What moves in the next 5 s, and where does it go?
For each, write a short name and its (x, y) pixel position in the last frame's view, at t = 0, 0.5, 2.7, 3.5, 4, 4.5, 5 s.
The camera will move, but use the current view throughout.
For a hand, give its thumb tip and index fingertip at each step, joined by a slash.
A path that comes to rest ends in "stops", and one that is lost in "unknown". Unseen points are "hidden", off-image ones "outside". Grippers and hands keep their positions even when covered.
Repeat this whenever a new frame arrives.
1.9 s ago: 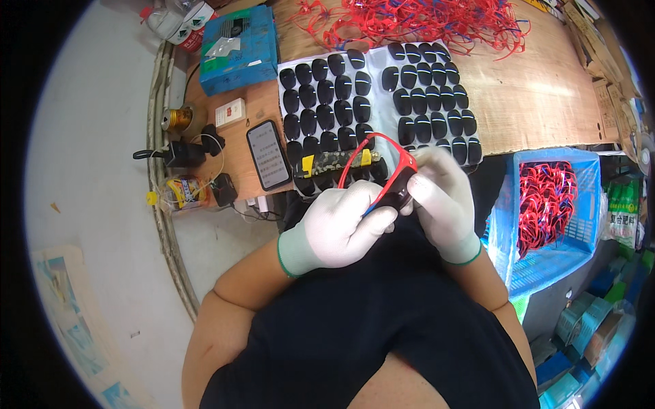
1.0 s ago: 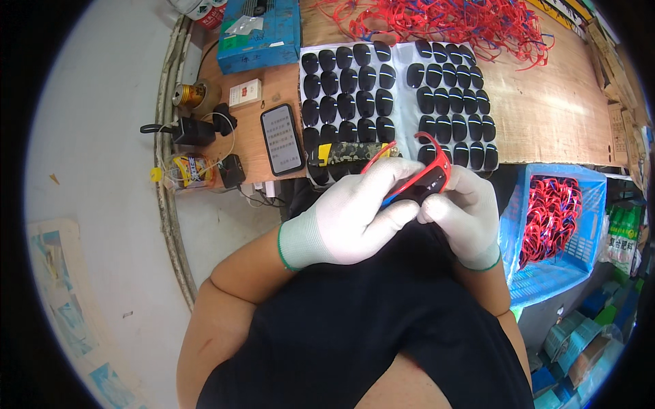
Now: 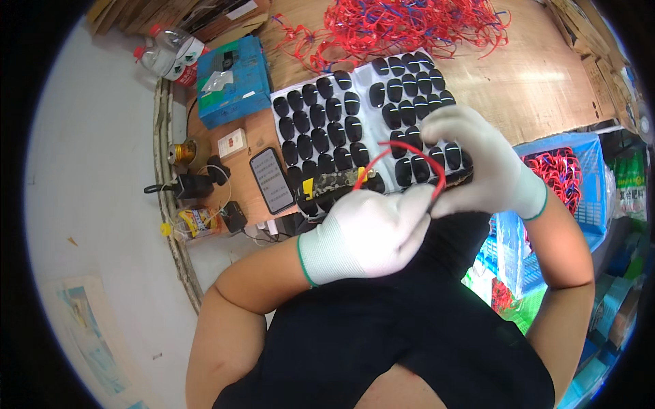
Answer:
red and blue sunglasses frame: (434, 186) (395, 182) (401, 183) (394, 191) (392, 190) (404, 191) (397, 190)
dark sunglass lens: (343, 81) hidden (402, 198) (399, 205) (402, 204) (406, 191) (398, 192)
left hand: (421, 218)/(425, 192) (374, 93)/(376, 90) (383, 194)/(391, 189) (384, 189)/(394, 198) (385, 198)/(394, 201) (397, 209)/(394, 209) (383, 205)/(393, 203)
right hand: (434, 205)/(431, 141) (418, 227)/(420, 215) (416, 216)/(402, 214) (410, 218)/(402, 218) (407, 222)/(401, 218) (410, 216)/(408, 202) (403, 219)/(399, 215)

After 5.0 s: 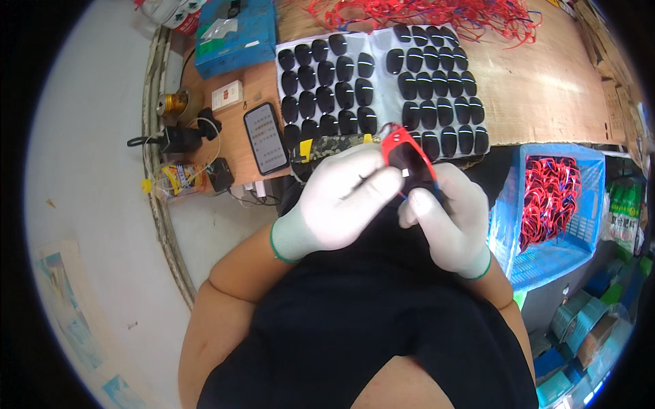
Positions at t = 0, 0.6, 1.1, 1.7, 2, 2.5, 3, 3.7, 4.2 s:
red and blue sunglasses frame: (418, 164) (422, 180) (386, 153) (398, 166) (397, 168) (384, 141) (513, 100) (509, 118) (509, 118)
red and blue sunglasses frame: hidden hidden outside outside outside outside outside outside (293, 8)
dark sunglass lens: (411, 167) (417, 194) (392, 174) (384, 161) (379, 155) (372, 145) (509, 96) (504, 102) (501, 106)
left hand: (397, 179)/(406, 177) (407, 202)/(403, 204) (370, 181)/(393, 159) (380, 201)/(392, 160) (371, 200)/(376, 166) (384, 162)/(391, 126) outside outside (272, 22)/(284, 13)
right hand: (415, 198)/(410, 192) (414, 213)/(425, 212) (406, 180)/(405, 176) (400, 189)/(390, 185) (391, 188)/(385, 196) (406, 201)/(377, 117) (515, 121)/(514, 113) (410, 41)/(417, 39) (406, 42)/(412, 42)

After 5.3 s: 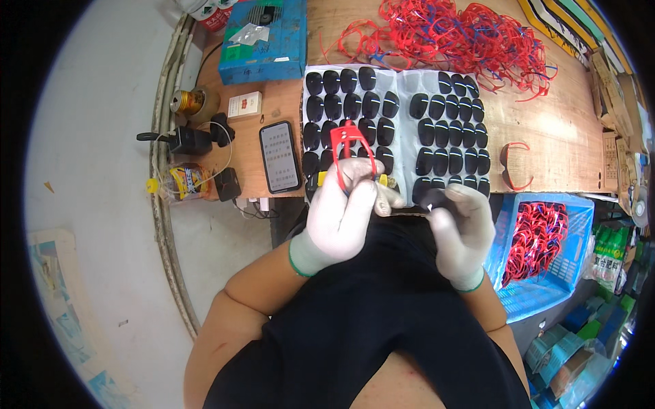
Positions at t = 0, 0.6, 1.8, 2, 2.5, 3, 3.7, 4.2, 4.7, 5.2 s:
red and blue sunglasses frame: (351, 158) (404, 198) (409, 206) (405, 198) (416, 185) (488, 154) (533, 187) (525, 136) (475, 165) (488, 162)
dark sunglass lens: (436, 199) (423, 215) (425, 218) (417, 210) (419, 201) (453, 178) (467, 220) (473, 195) hidden hidden
dark sunglass lens: (366, 79) (366, 79) (366, 79) (366, 79) (366, 79) (366, 79) (366, 79) (354, 76) (410, 177) (442, 193)
left hand: (364, 188)/(375, 172) (394, 231)/(395, 208) (396, 234)/(403, 226) (403, 233)/(413, 203) (400, 221)/(411, 190) (433, 200)/(451, 171) (441, 232)/(447, 218) (362, 71)/(347, 61) (424, 192)/(415, 146) (432, 166)/(448, 175)
right hand: (432, 216)/(440, 198) (408, 223)/(416, 192) (435, 227)/(418, 224) (420, 226)/(414, 228) (412, 210)/(413, 224) (442, 192)/(439, 208) (476, 230)/(473, 220) (475, 217)/(462, 206) (438, 202)/(433, 175) (454, 217)/(444, 201)

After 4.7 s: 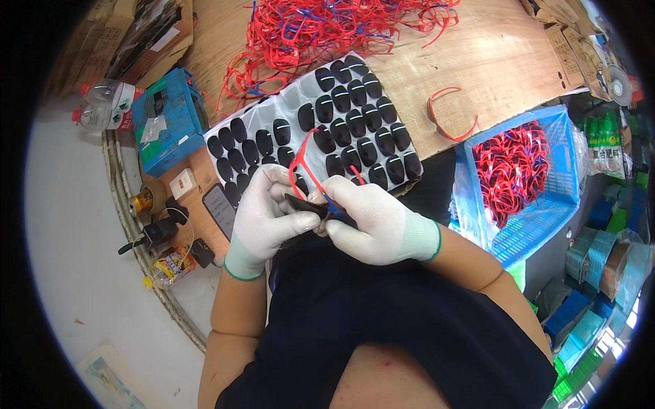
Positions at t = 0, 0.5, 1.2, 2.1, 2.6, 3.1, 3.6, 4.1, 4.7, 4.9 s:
red and blue sunglasses frame: (322, 194) (339, 193) (328, 198) (328, 191) (327, 190) (341, 187) (337, 178) (337, 183) (418, 106) (414, 105)
dark sunglass lens: (305, 207) (335, 210) (337, 221) (330, 207) (329, 204) (342, 202) (327, 182) (323, 179) hidden hidden
left hand: (314, 220)/(295, 178) (304, 199)/(328, 195) (314, 213)/(325, 206) (303, 204)/(318, 195) (304, 207)/(314, 199) (322, 207)/(324, 200) (320, 200)/(323, 207) (293, 205)/(300, 189) (229, 84)/(223, 100) (250, 77)/(224, 88)
right hand: (336, 220)/(319, 199) (356, 229)/(344, 215) (421, 112)/(424, 109) (346, 221)/(338, 225) (348, 215)/(335, 218) (354, 216)/(349, 216) (333, 205)/(331, 197) (362, 208)/(341, 178) (412, 124)/(418, 115) (419, 122)/(425, 106)

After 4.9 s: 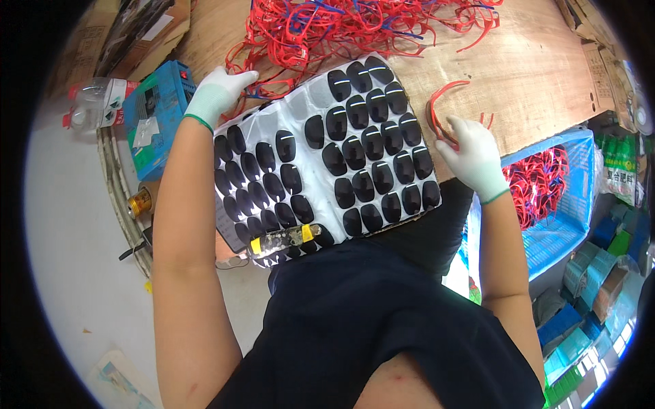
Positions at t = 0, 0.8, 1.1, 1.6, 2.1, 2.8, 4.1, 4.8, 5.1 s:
red and blue sunglasses frame: (241, 90) (212, 177) (261, 234) (334, 275) (332, 273) (321, 281) (315, 307) (366, 228) (327, 242)
dark sunglass lens: (339, 85) (342, 85) (350, 228) (340, 289) (330, 291) (322, 294) (316, 315) (352, 269) hidden
dark sunglass lens: (222, 147) (222, 147) (222, 147) (222, 147) (222, 147) (222, 147) (222, 147) (190, 174) (318, 253)
left hand: (252, 71)/(225, 80) (230, 204)/(176, 137) (279, 264)/(272, 223) (335, 310)/(335, 297) (316, 307)/(319, 302) (308, 300)/(309, 301) (304, 329)/(311, 314) (198, 174)/(203, 163) (319, 272)/(294, 234)
right hand: (444, 140)/(453, 121) (347, 88)/(350, 76) (346, 225)/(346, 213) (355, 286)/(342, 267) (351, 274)/(338, 277) (327, 275)/(325, 281) (327, 329)/(316, 310) (358, 268)/(347, 218) (336, 273)/(316, 253)

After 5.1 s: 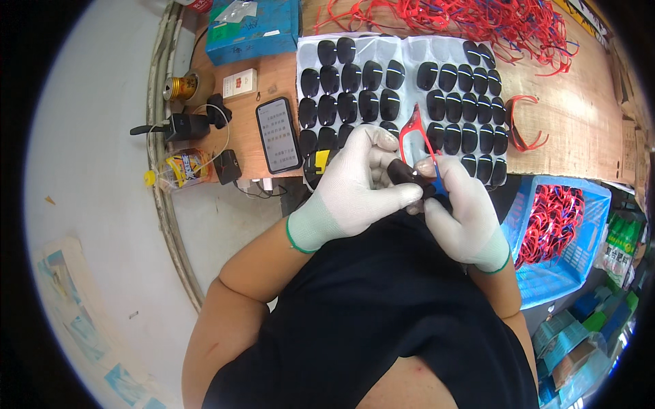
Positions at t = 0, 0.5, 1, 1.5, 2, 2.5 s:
red and blue sunglasses frame: (430, 164) (425, 179) (432, 176) (427, 170) (441, 159) (442, 157)
dark sunglass lens: (407, 178) (416, 193) (427, 191) (426, 187) (432, 163) (435, 163)
left hand: (412, 193)/(398, 144) (400, 171)/(423, 169) (414, 162)/(422, 167) (413, 184)/(416, 179) (425, 181)/(424, 186) (424, 162)/(428, 175)
right hand: (430, 199)/(420, 169) (436, 217)/(417, 216) (438, 208)/(435, 202) (436, 204)/(436, 208) (441, 191)/(440, 187) (440, 187)/(433, 196)

